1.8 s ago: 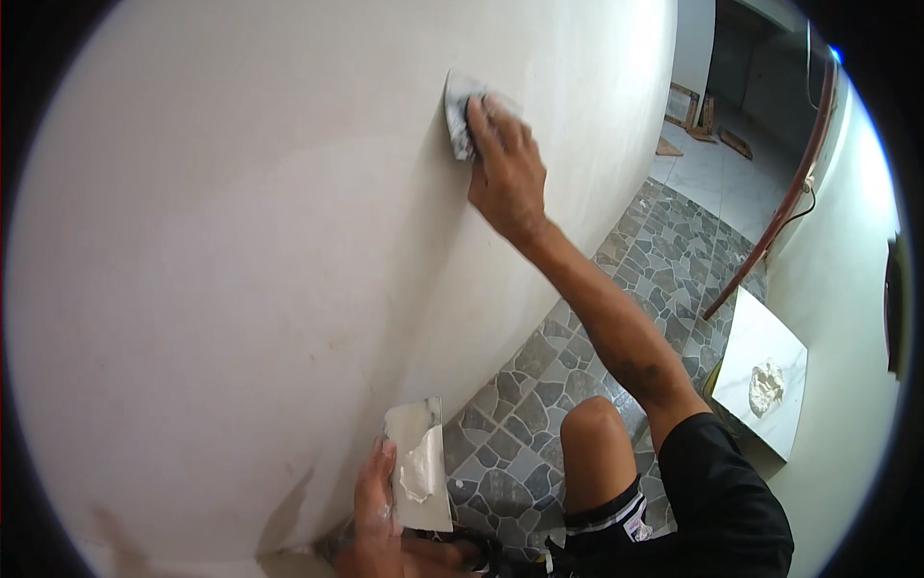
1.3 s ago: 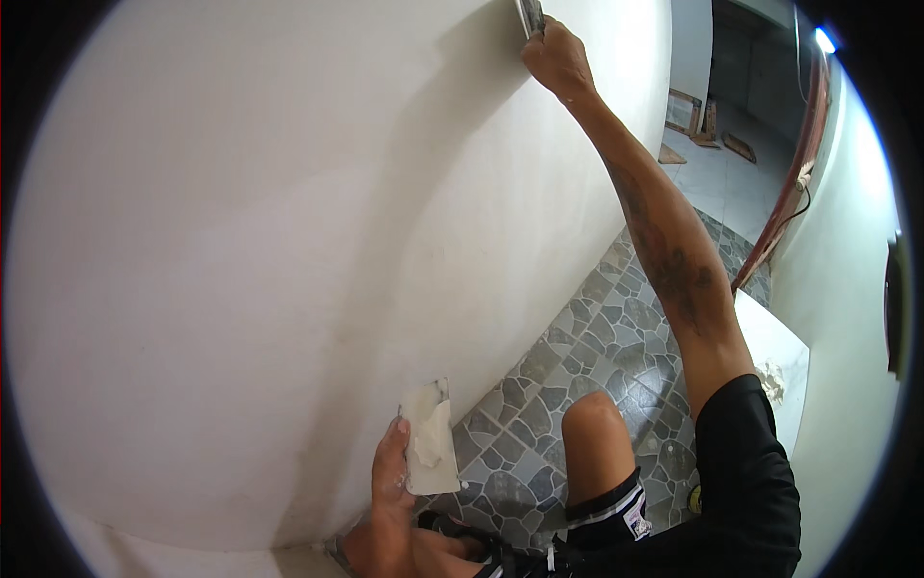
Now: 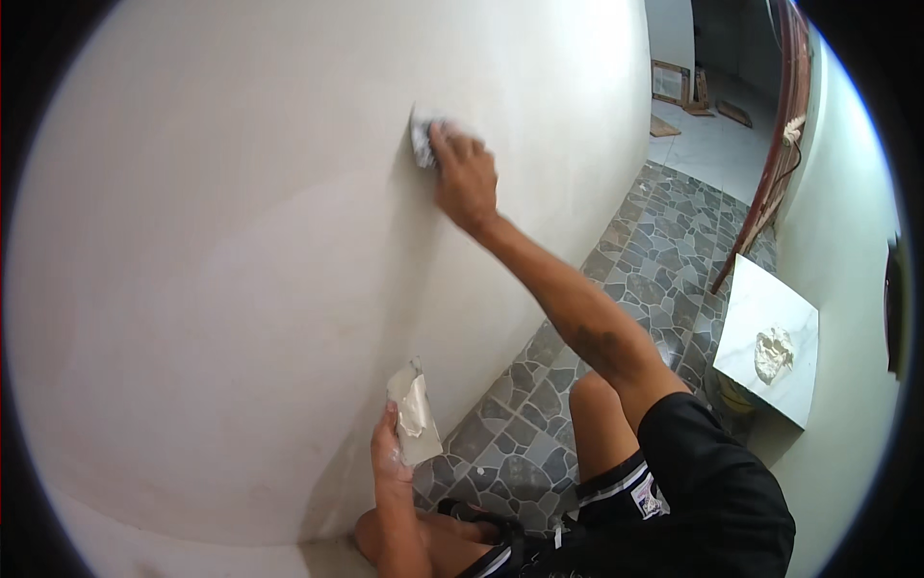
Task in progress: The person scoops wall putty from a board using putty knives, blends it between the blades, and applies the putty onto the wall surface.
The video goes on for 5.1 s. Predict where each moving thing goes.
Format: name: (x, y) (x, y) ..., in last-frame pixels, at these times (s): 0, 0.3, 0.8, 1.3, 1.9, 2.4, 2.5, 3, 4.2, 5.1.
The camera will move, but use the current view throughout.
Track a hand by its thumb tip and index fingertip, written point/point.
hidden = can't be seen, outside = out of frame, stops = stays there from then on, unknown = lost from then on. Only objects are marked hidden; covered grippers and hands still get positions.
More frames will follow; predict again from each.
putty-coated white scraper blade: (413, 413) (419, 402) (427, 408) (428, 406) (460, 334) (458, 340) (460, 341) (456, 338) (406, 407) (414, 396)
metal putty knife with black grip: (433, 136) (460, 265) (506, 303) (534, 301) (532, 288) (493, 329) (496, 331) (521, 293) (427, 64) (423, 50)
left hand: (389, 406)/(404, 396) (394, 395)/(411, 385) (407, 401)/(421, 394) (408, 397)/(424, 391) (438, 318)/(457, 308) (443, 315)/(459, 308) (446, 316)/(461, 309) (436, 320)/(456, 313) (381, 388)/(394, 378) (388, 379)/(402, 369)
right hand: (456, 156)/(443, 115) (492, 282)/(469, 258) (522, 316)/(503, 300) (550, 313)/(542, 306) (567, 293)/(538, 273) (527, 342)/(493, 338) (523, 348)/(493, 343) (553, 288)/(516, 284) (456, 92)/(433, 56) (455, 66)/(427, 44)

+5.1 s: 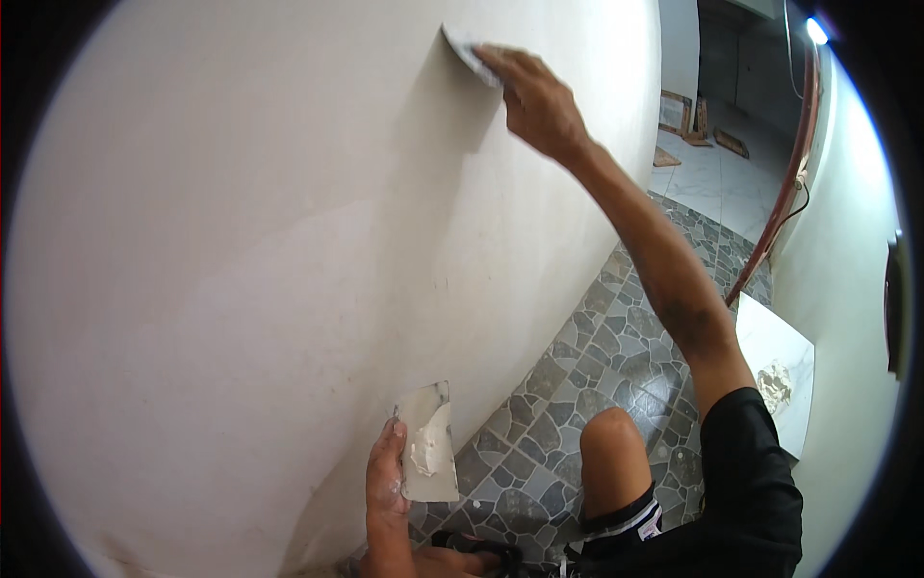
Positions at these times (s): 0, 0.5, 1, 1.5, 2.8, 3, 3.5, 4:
putty-coated white scraper blade: (427, 442) (445, 427) (437, 431) (442, 432) (457, 419) (463, 418) (459, 420) (446, 404)
metal putty knife with black grip: (472, 58) outside (454, 127) (567, 88) (515, 127) (560, 41) (555, 87) (473, 211)
left hand: (400, 425)/(413, 413) (423, 408)/(439, 399) (414, 414)/(431, 403) (419, 414)/(433, 404) (436, 403)/(450, 394) (444, 401)/(461, 391) (435, 401)/(451, 391) (420, 388)/(432, 379)
right hand: (505, 81)/(479, 52) (534, 8)/outside (497, 145)/(463, 109) (572, 100)/(567, 93) (551, 141)/(538, 117) (561, 58)/(558, 58) (565, 104)/(561, 96) (500, 236)/(486, 203)

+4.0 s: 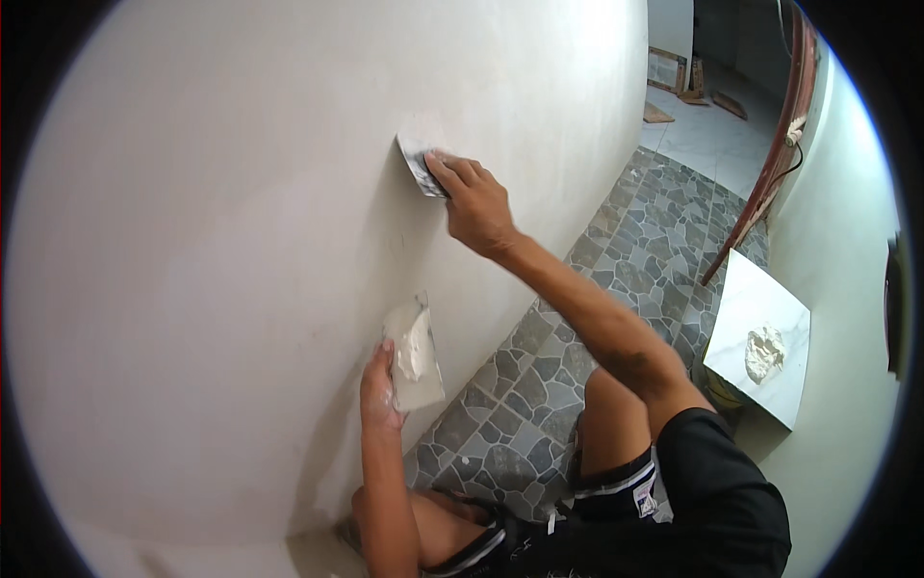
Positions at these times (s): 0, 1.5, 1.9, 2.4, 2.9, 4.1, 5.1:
putty-coated white scraper blade: (414, 355) (398, 375) (392, 422) (376, 439) (401, 410) (393, 425) (407, 387)
metal putty knife with black grip: (424, 166) (458, 165) (412, 107) (438, 214) (417, 135) (421, 88) (480, 290)
left hand: (387, 340)/(401, 332) (371, 363)/(389, 347) (361, 405)/(373, 390) (344, 422)/(355, 407) (372, 395)/(386, 381) (363, 407)/(372, 395) (374, 375)/(388, 360)
right hand: (454, 189)/(435, 157) (497, 183)/(474, 171) (453, 117)/(412, 96) (455, 231)/(430, 205) (452, 155)/(417, 128) (445, 89)/(414, 64) (493, 299)/(484, 298)

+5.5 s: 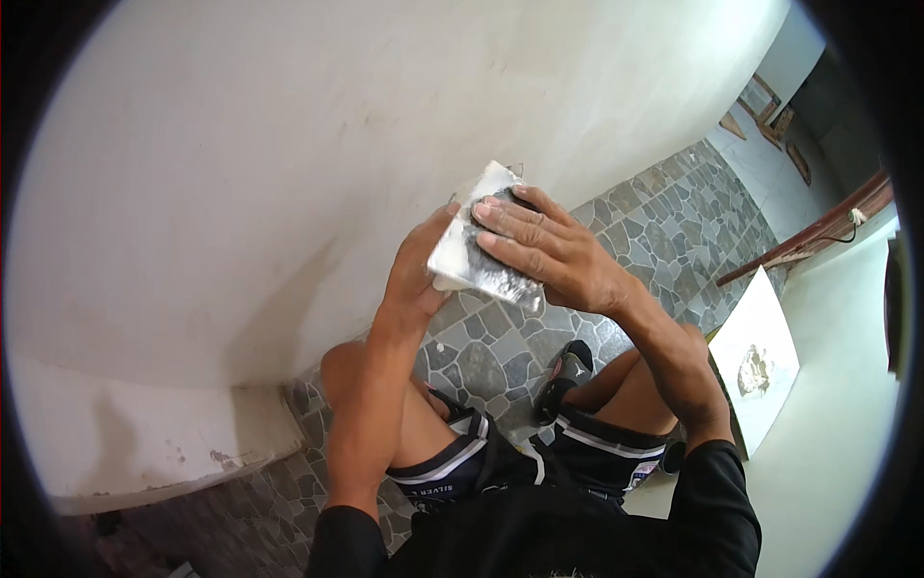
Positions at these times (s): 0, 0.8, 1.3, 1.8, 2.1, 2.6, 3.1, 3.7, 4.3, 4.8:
putty-coated white scraper blade: (446, 280) (453, 204) (573, 338) (563, 358) (551, 350) (514, 291) (475, 256) (431, 259) (455, 244) (478, 266)
metal putty knife with black grip: (489, 240) (530, 293) (571, 292) (579, 332) (577, 327) (565, 303) (588, 276) (604, 260) (586, 261) (521, 271)
left hand: (447, 211)/(467, 203) (411, 233)/(402, 213) (533, 365)/(554, 351) (528, 383)/(549, 376) (512, 369)/(544, 361) (475, 305)/(515, 295) (436, 283)/(453, 261) (410, 254)/(417, 232) (429, 227)/(440, 222) (471, 251)/(492, 247)
right hand: (526, 259)/(491, 232) (563, 291)/(553, 283) (579, 304)/(548, 276) (600, 330)/(567, 299) (596, 326)/(563, 296) (595, 298)/(568, 278) (621, 282)/(598, 258) (632, 269)/(623, 257) (609, 271)/(599, 257) (534, 302)/(532, 259)

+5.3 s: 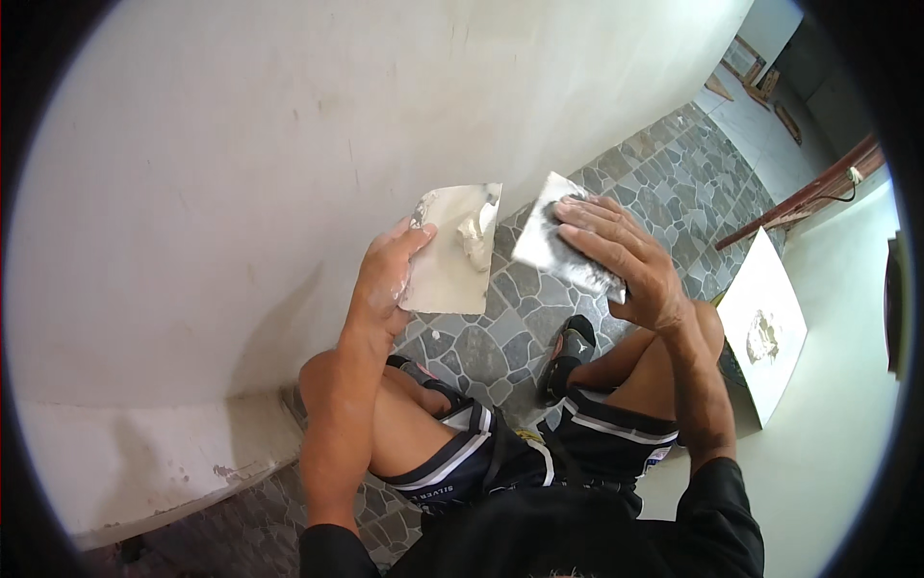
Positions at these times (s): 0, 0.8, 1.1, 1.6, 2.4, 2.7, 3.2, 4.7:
putty-coated white scraper blade: (450, 249) (408, 231) (389, 234) (398, 250) (401, 250) (400, 252) (403, 252) (395, 250)
metal putty knife with black grip: (569, 238) (535, 199) (519, 230) (489, 254) (480, 245) (479, 233) (481, 203) (494, 231)
left hand: (429, 227)/(448, 222) (397, 215)/(410, 211) (370, 211)/(377, 202) (383, 226)/(378, 215) (382, 231)/(381, 218) (381, 232)/(381, 218) (385, 229)/(389, 213) (378, 227)/(372, 214)
right hand: (599, 262)/(573, 218) (572, 221)/(554, 214) (532, 225)/(525, 225) (497, 249)/(490, 253) (486, 236)/(481, 234) (490, 218)/(485, 217) (494, 187)/(488, 188) (505, 221)/(499, 219)

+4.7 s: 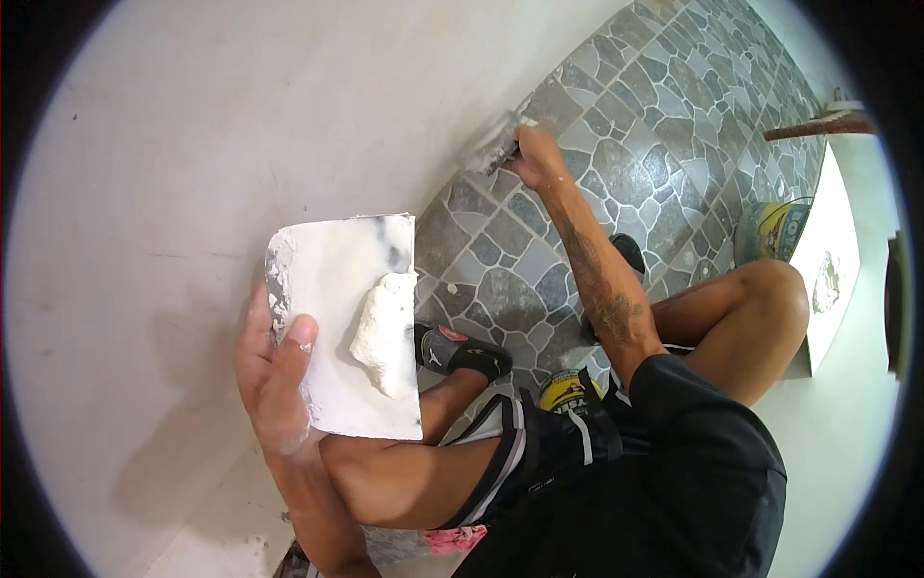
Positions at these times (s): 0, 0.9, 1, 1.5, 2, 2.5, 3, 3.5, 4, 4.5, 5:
putty-coated white scraper blade: (346, 324) (348, 318) (349, 315) (355, 300) (363, 298) (331, 313) (327, 325) stops
metal putty knife with black grip: (494, 146) (460, 104) (458, 95) (462, 287) (475, 281) (516, 162) (485, 165) (471, 152) (498, 162) (481, 151) (473, 112)
left hand: (301, 319)/(291, 263) (305, 314)/(302, 253) (305, 309)/(307, 251) (313, 280)/(333, 244) (319, 273)/(338, 238) (277, 302)/(289, 252) (271, 313)/(284, 269) (278, 321)/(284, 272) (273, 321)/(280, 271) (279, 317)/(287, 266) (276, 313)/(287, 262)
right hand: (507, 130)/(497, 128) (467, 83)/(461, 89) (482, 88)/(483, 91) (551, 282)/(458, 316) (531, 309)/(465, 316) (521, 151)/(522, 156) (493, 157)/(490, 156) (475, 134)/(469, 134) (512, 144)/(504, 145) (485, 132)/(480, 133) (488, 82)/(477, 89)

